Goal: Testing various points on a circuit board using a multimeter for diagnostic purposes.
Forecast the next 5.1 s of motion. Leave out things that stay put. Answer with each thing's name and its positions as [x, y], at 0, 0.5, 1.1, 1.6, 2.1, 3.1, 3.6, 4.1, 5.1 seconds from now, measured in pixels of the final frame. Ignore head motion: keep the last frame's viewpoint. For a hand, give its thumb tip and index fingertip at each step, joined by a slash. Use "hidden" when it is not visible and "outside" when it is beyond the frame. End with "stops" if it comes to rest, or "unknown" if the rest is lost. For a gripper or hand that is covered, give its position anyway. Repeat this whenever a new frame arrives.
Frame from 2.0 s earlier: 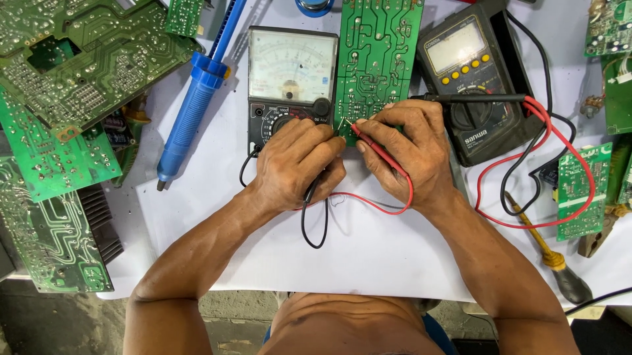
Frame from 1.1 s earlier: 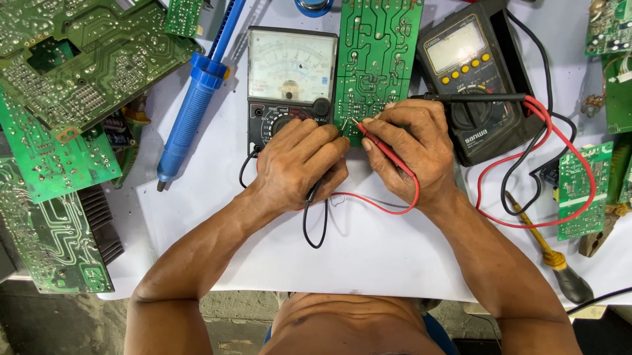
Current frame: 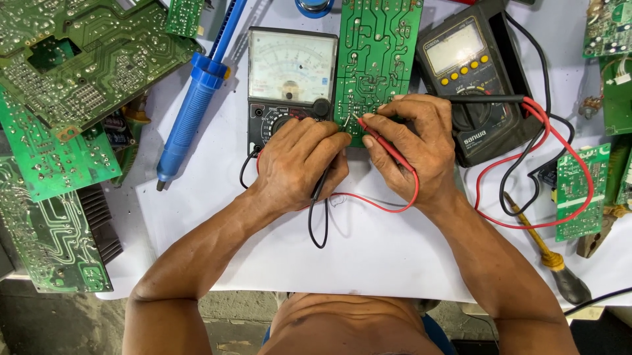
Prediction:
black multimeter probe: [324, 173] [325, 173] [323, 172] [321, 170] [321, 170] [321, 163] [325, 156] [327, 156] [327, 161]
left hand: [347, 143]/[353, 139] [343, 143]/[349, 141] [334, 142]/[345, 139] [332, 138]/[344, 137] [334, 138]/[344, 136] [334, 135]/[344, 129] [336, 133]/[342, 117] [345, 133]/[348, 121] [347, 135]/[352, 122]

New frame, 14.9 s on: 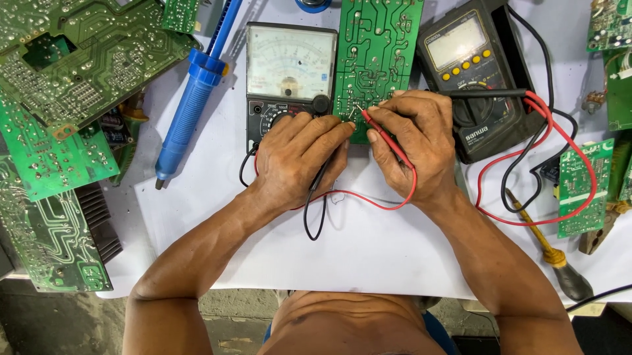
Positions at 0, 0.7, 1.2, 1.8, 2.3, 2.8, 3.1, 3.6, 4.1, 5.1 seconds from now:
red multimeter probe: [387, 139] [386, 142] [387, 141] [389, 137] [388, 136] [387, 126] [393, 125] stops
black multimeter probe: [326, 163] [326, 161] [326, 161] [325, 159] [327, 156] [329, 152] [331, 150] stops
left hand: [346, 140]/[355, 128] [345, 138]/[354, 124] [343, 136]/[355, 123] [344, 135]/[354, 119] [341, 131]/[355, 117] [345, 121]/[355, 106] [351, 118]/[361, 105] [352, 124]/[367, 106] stops
right hand: [370, 128]/[368, 110] [367, 131]/[366, 112] [369, 131]/[368, 113] [372, 126]/[372, 105] [371, 122]/[371, 104] [374, 112]/[376, 91] stops

